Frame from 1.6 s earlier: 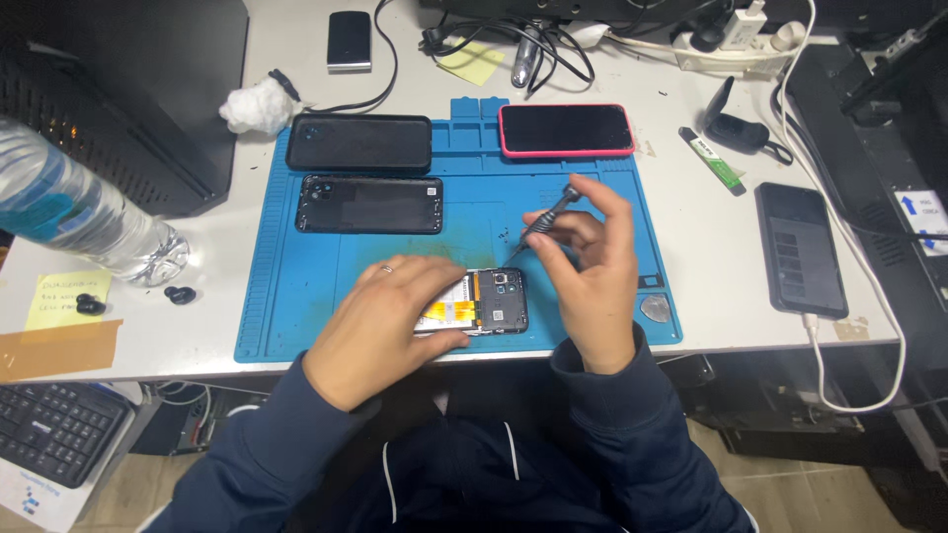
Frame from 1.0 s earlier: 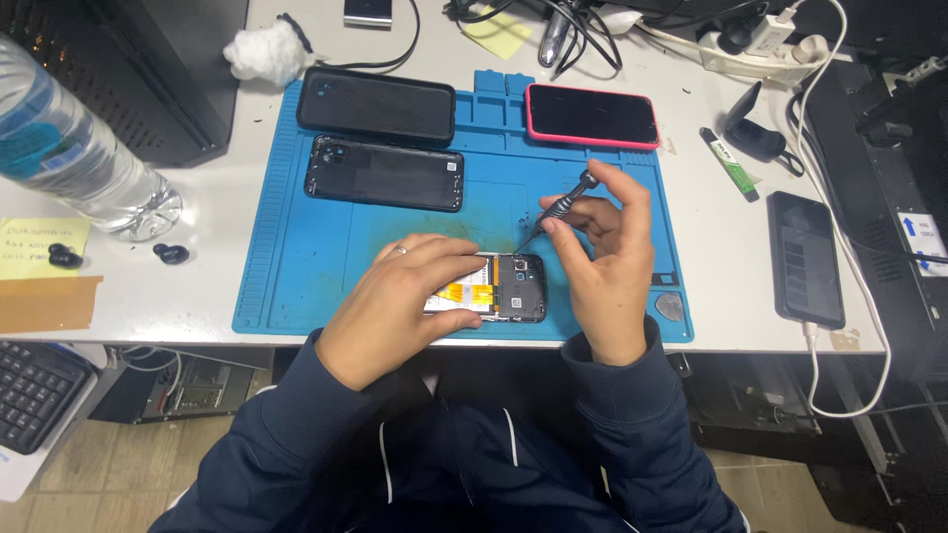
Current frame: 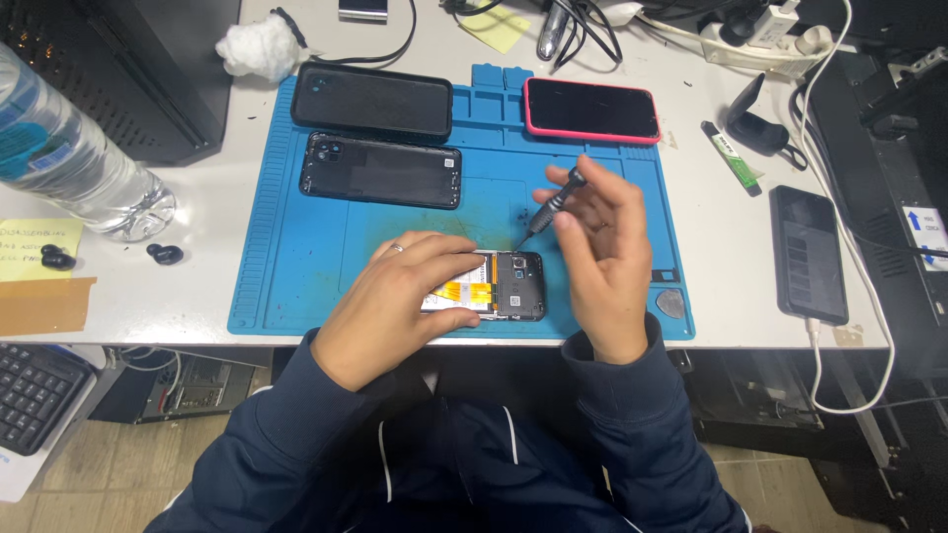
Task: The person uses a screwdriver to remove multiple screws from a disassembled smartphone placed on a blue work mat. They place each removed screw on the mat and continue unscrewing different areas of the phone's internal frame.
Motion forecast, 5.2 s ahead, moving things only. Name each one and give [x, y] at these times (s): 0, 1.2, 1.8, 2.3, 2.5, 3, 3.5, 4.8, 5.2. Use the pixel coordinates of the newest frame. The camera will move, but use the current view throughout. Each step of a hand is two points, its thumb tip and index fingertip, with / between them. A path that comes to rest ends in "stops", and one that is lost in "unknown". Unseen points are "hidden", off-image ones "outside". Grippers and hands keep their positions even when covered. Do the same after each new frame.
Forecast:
right hand: [553, 219]/[582, 163] [569, 203]/[562, 157] [565, 212]/[556, 162] [552, 219]/[547, 165] [528, 222]/[542, 161] [543, 214]/[556, 161] [550, 207]/[554, 162] [542, 221]/[557, 172] [542, 224]/[560, 175]

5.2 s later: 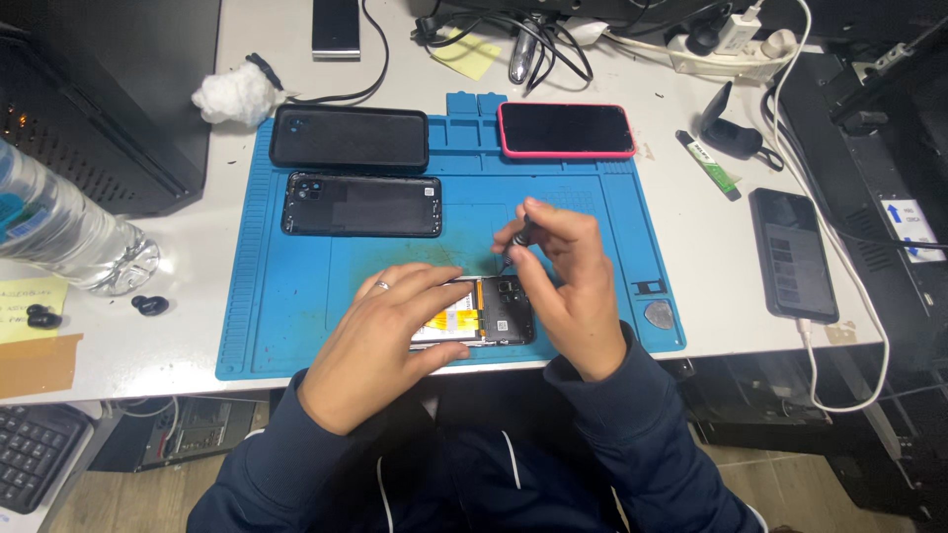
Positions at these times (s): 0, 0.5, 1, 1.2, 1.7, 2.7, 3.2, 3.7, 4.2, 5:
gray precision screwdriver: [518, 241] [520, 236] [519, 240] [560, 233] [582, 235] [645, 239] [642, 239] [634, 241] stops
left hand: [460, 355]/[471, 291] [459, 356]/[471, 292] [461, 359]/[470, 276] [463, 362]/[473, 270] [470, 352]/[471, 279] [504, 221]/[499, 225] [509, 214]/[511, 212] [487, 256]/[487, 251] [497, 277]/[498, 277] [501, 275]/[499, 274]
right hand: [517, 250]/[530, 202] [506, 254]/[531, 195] [513, 254]/[530, 193] [554, 244]/[601, 190] [582, 242]/[637, 201] [649, 244]/[706, 199] [646, 242]/[702, 195] [640, 242]/[698, 198] stops

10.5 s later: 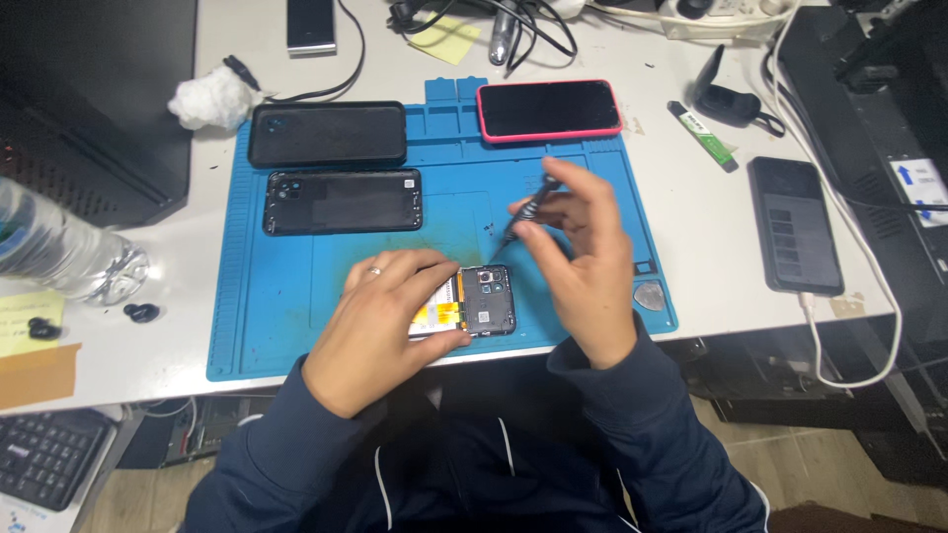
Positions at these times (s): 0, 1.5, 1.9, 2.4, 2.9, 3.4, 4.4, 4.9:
gray precision screwdriver: [523, 218] [511, 221] [499, 227] [495, 226] [499, 226] [500, 226] [495, 226] [490, 229]
right hand: [522, 225]/[555, 159] [513, 230]/[529, 170] [509, 227]/[508, 175] [529, 219]/[502, 175] [529, 220]/[507, 172] [525, 226]/[509, 176] [513, 241]/[499, 181] [521, 239]/[487, 187]

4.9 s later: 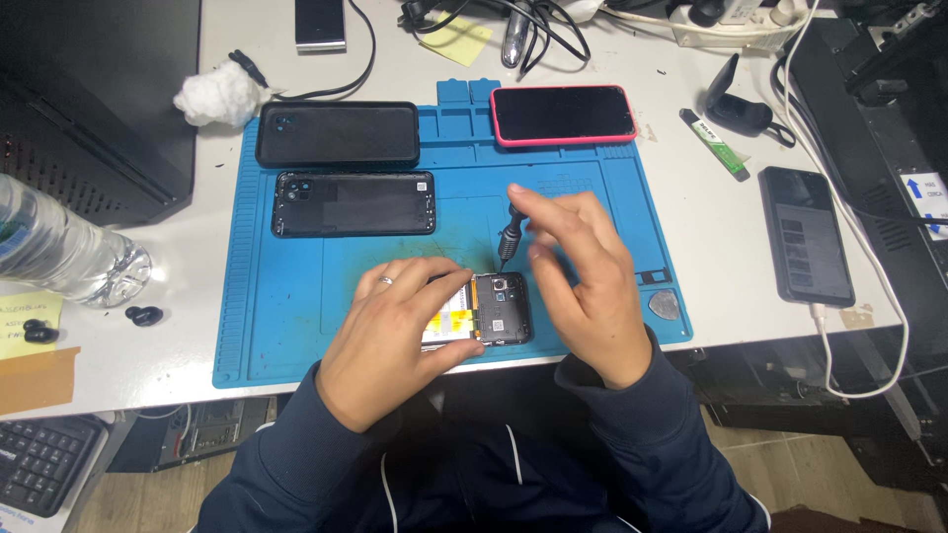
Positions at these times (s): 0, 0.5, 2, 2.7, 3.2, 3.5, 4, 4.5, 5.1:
gray precision screwdriver: [511, 235] [512, 234] [525, 229] [523, 230] [516, 233] [525, 237] [522, 243] [525, 237] [552, 225]
right hand: [542, 246]/[511, 193] [546, 240]/[521, 181] [528, 239]/[540, 180] [516, 243]/[532, 188] [508, 250]/[518, 202] [509, 251]/[534, 208] [523, 251]/[535, 210] [523, 254]/[537, 210] [543, 237]/[584, 182]

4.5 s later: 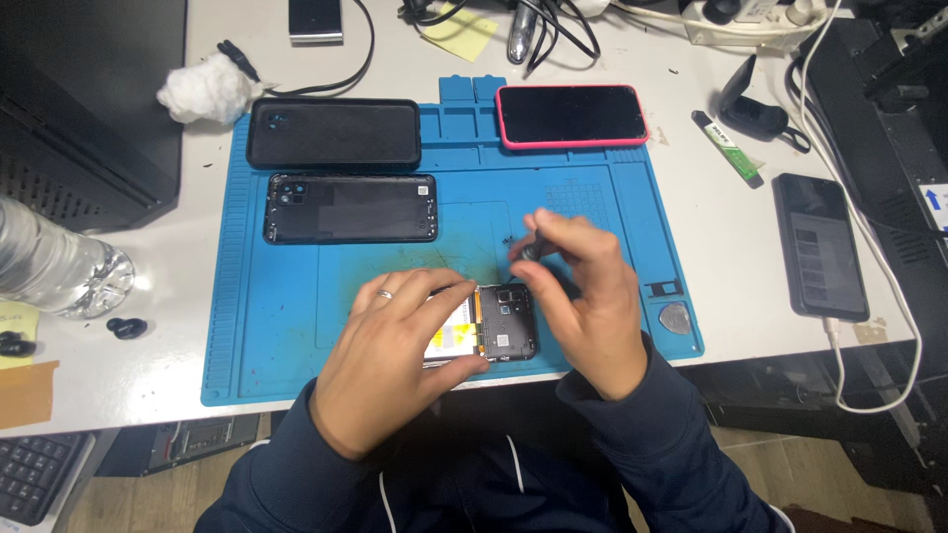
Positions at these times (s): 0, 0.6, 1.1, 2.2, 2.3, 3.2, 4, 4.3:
gray precision screwdriver: [527, 250] [556, 238] [550, 239] [618, 252] [619, 251] [630, 254] stops
left hand: [487, 365]/[478, 291] [487, 363]/[478, 291] [488, 363]/[479, 290] [487, 264]/[482, 249] [484, 244]/[484, 244] [483, 240]/[491, 247] [513, 279]/[514, 283] [514, 279]/[513, 284]
right hand: [525, 267]/[541, 222] [546, 250]/[591, 193] [534, 255]/[573, 197] [612, 256]/[680, 208] [614, 256]/[677, 205] stops

